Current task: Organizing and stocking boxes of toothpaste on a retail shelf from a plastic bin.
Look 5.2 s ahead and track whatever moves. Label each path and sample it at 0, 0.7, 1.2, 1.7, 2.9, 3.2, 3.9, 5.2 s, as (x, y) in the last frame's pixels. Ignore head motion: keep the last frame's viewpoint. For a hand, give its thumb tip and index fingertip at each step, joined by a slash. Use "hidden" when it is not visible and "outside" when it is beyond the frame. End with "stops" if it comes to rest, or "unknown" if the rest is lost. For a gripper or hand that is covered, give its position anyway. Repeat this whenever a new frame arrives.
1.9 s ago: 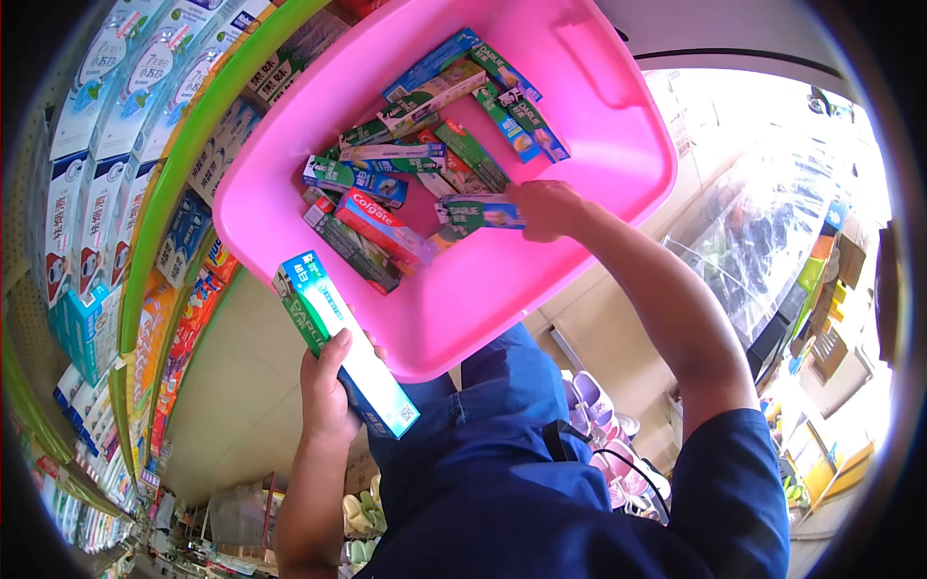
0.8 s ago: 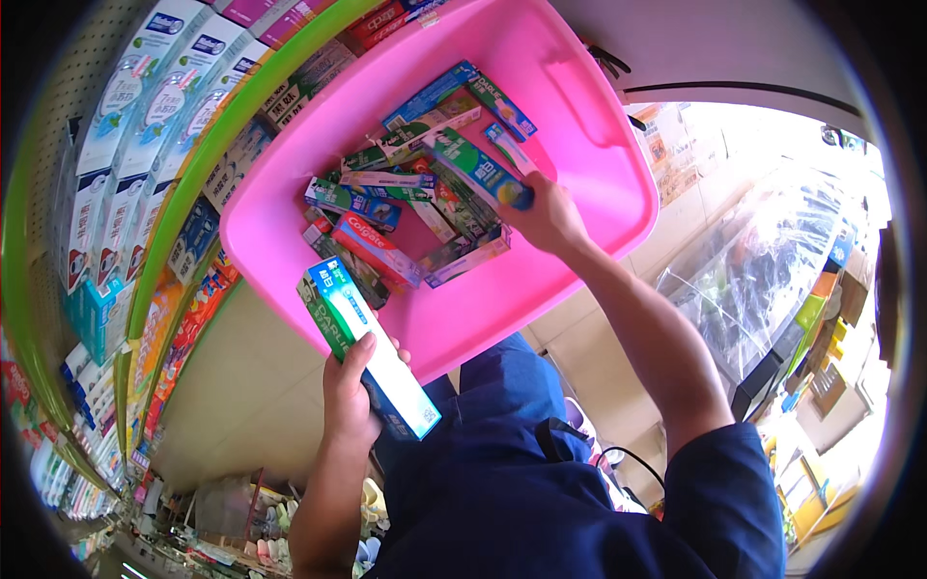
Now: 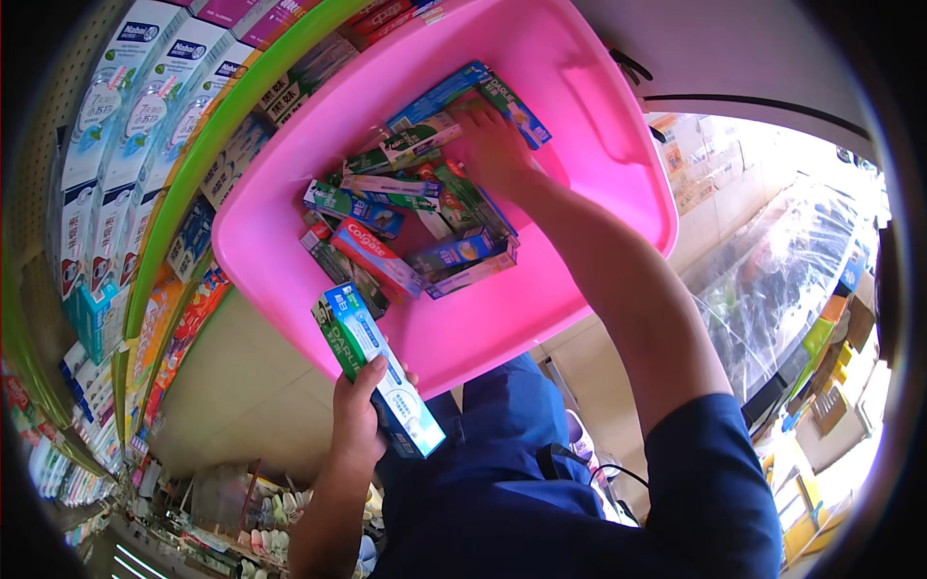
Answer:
blue and green Darlie toothpaste box: (381, 371) (362, 361) (290, 363) (275, 358) (304, 377) (301, 373) (290, 375) (313, 366)
light blue and red Colgate toothpaste box: (378, 258) (378, 258) hidden hidden (362, 254) (359, 244) (345, 289) (365, 257)
green and red Colgate toothpaste box: hidden hidden hidden hidden hidden hidden (423, 139) (447, 174)
green Darlie tea toothpaste box: (427, 135) (434, 170) (338, 310) (340, 304) (515, 157) stops
dark green toothpaste box: (342, 269) (342, 269) (342, 269) (342, 269) (342, 269) (340, 264) (316, 258) (316, 258)
left hand: (376, 358)/(383, 340) (358, 352)/(371, 329) (227, 352)/(289, 312) (219, 353)/(265, 299) (263, 362)/(307, 353) (262, 358)/(301, 350) (254, 357)/(289, 345) (275, 353)/(323, 345)
right hand: (463, 153)/(459, 125) (465, 178)/(451, 172) (392, 294)/(367, 272) (371, 298)/(374, 271) (378, 306)/(396, 242) (378, 292)/(385, 241) (417, 206)/(427, 167) (376, 295)/(404, 261)

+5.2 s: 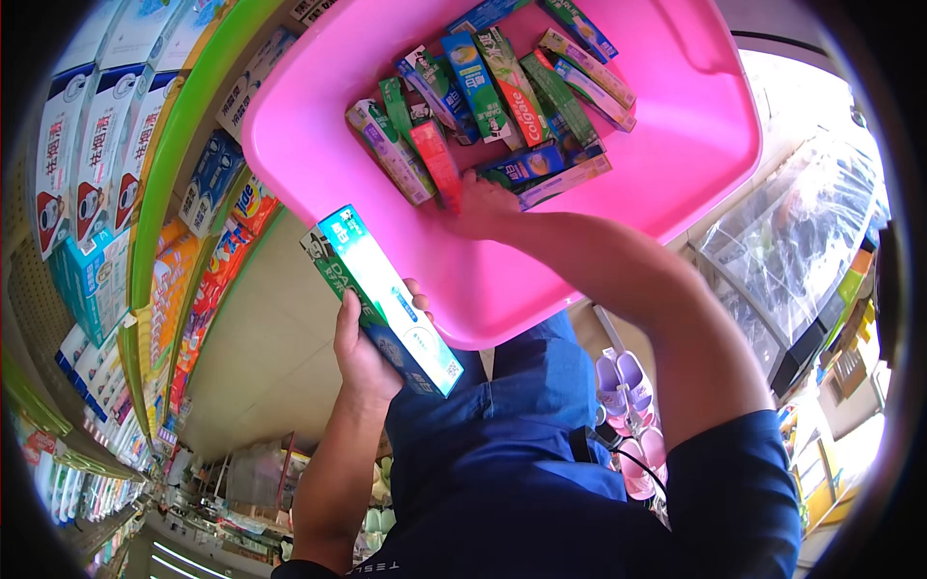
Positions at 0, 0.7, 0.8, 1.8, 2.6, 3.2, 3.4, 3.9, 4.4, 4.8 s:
blue and green Darlie toothpaste box: (384, 301) (389, 298) (388, 296) (394, 296) (451, 525) outside outside (171, 508) (90, 454) (68, 439)
light blue and red Colgate toothpaste box: (439, 165) (510, 73) (510, 70) (498, 68) hidden hidden hidden hidden hidden hidden
green and red Colgate toothpaste box: (511, 87) hidden hidden hidden (416, 177) (376, 340) (419, 317) (288, 319) (202, 309) (184, 316)
left hand: (331, 289)/(394, 273) (344, 288)/(398, 269) (345, 288)/(399, 268) (352, 286)/(409, 270) (451, 537)/(457, 400) outside outside (263, 558)/(216, 509) (153, 515)/(125, 460) (133, 513)/(104, 444)
right hand: (437, 222)/(465, 185) (520, 92)/(532, 85) (519, 92)/(528, 92) (489, 85)/(518, 91) outside/(533, 557) outside outside outside unknown

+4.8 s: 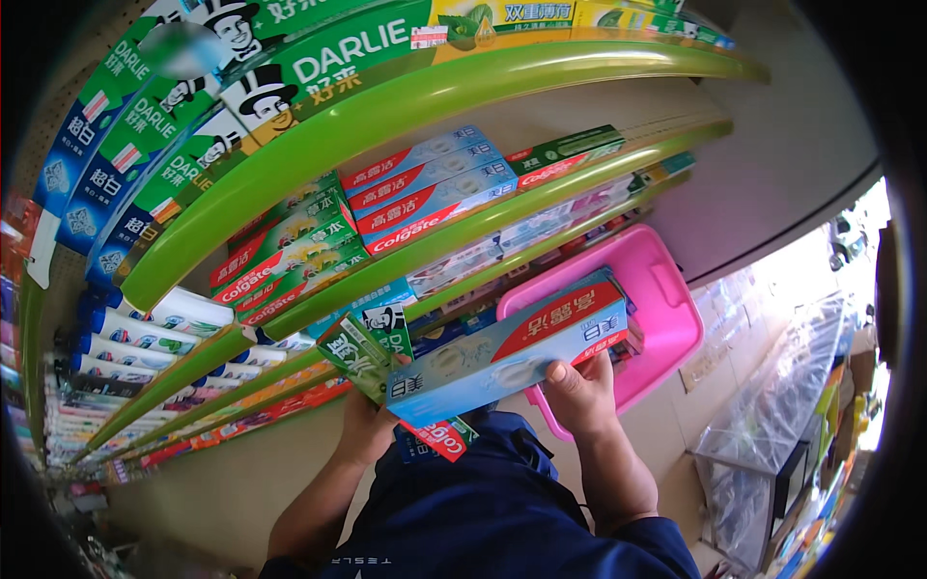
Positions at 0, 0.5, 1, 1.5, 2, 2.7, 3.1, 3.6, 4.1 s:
blue and green Darlie toothpaste box: (388, 330) (402, 325) (402, 327) (399, 330) (386, 359) (364, 386) (350, 395) (359, 374) (353, 344)
light blue and red Colgate toothpaste box: (507, 350) (534, 361) (523, 370) (527, 331) (553, 307) hidden hidden (411, 149) (401, 140)
green and red Colgate toothpaste box: (377, 376) (372, 350) (371, 351) (393, 372) (395, 397) (376, 426) (367, 435) (374, 416) (373, 396)
left hand: (407, 401)/(398, 361) (396, 367)/(404, 347) (402, 370)/(408, 347) (433, 401)/(410, 354) (413, 408)/(391, 368) (405, 442)/(379, 406) (397, 447)/(364, 414) (406, 430)/(374, 393) (374, 416)/(362, 355)
right hand: (560, 365)/(546, 324) (599, 376)/(557, 336) (596, 403)/(548, 338) (542, 371)/(492, 302) (581, 319)/(542, 281) (439, 99)/(428, 81) (449, 100)/(438, 83) (412, 125)/(400, 105) (462, 357)/(458, 333)

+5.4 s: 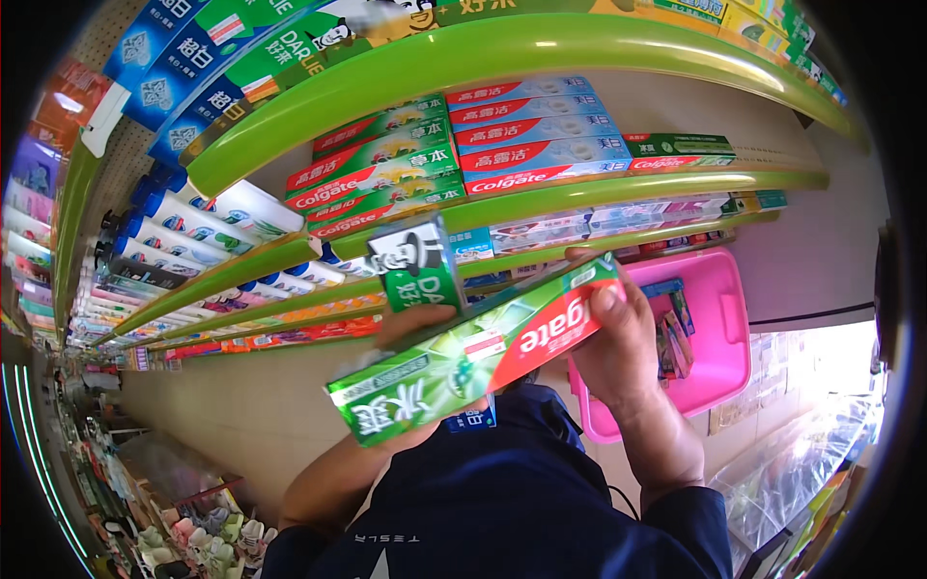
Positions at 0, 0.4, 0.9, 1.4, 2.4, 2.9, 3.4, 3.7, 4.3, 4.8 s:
blue and green Darlie toothpaste box: (426, 289) (473, 420) (506, 347) (520, 343) (508, 341) (560, 318) (571, 290) (569, 307) (514, 282) (322, 101)
green and red Colgate toothpaste box: (475, 352) (521, 359) (605, 276) (684, 102) (665, 120) (672, 120) (672, 120) (672, 120) (672, 120) hidden
left hand: (479, 398)/(436, 308) (483, 365)/(512, 323) (524, 357)/(512, 307) (528, 369)/(528, 327) (521, 359)/(518, 323) (548, 348)/(559, 280) (582, 288)/(562, 234) (508, 281)/(499, 224) (395, 327)/(358, 238) (193, 228)/(140, 94)
right hand: (606, 288)/(568, 253) (497, 236)/(511, 214) (616, 335)/(624, 272) (688, 120)/(676, 89) (681, 117)/(674, 121) (701, 107)/(698, 101) (625, 344)/(580, 317) (656, 330)/(599, 313) (637, 332)/(636, 240) (640, 176)/(664, 29)

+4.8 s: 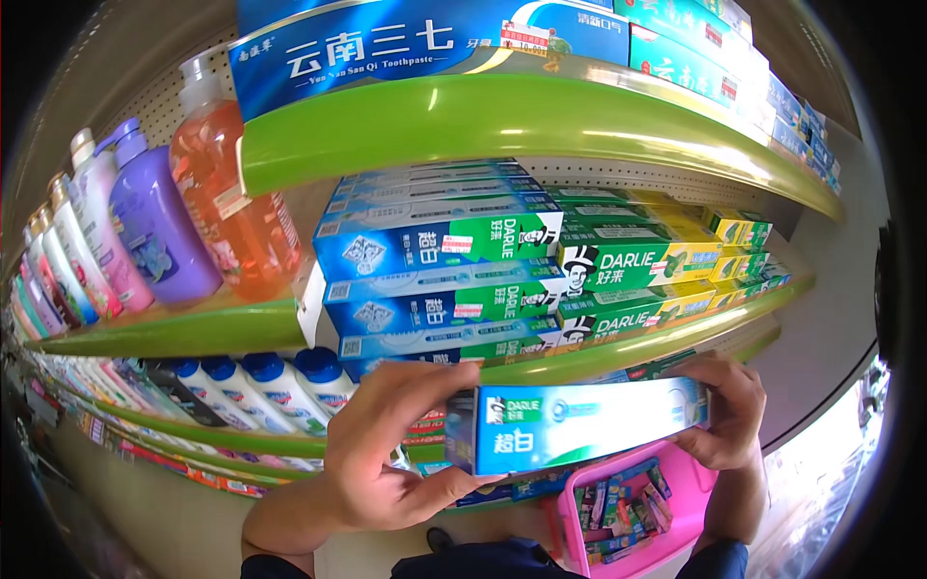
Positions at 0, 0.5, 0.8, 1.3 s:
blue and green Darlie toothpaste box: (579, 423) (689, 308) (699, 268) (696, 220)
left hand: (499, 470)/(465, 368) (473, 368)/(452, 276) (495, 256)/(464, 160) (475, 285)/(472, 186)
right hand: (665, 440)/(682, 373) (755, 361)/(787, 318) (762, 334)/(793, 292) (729, 257)/(746, 216)

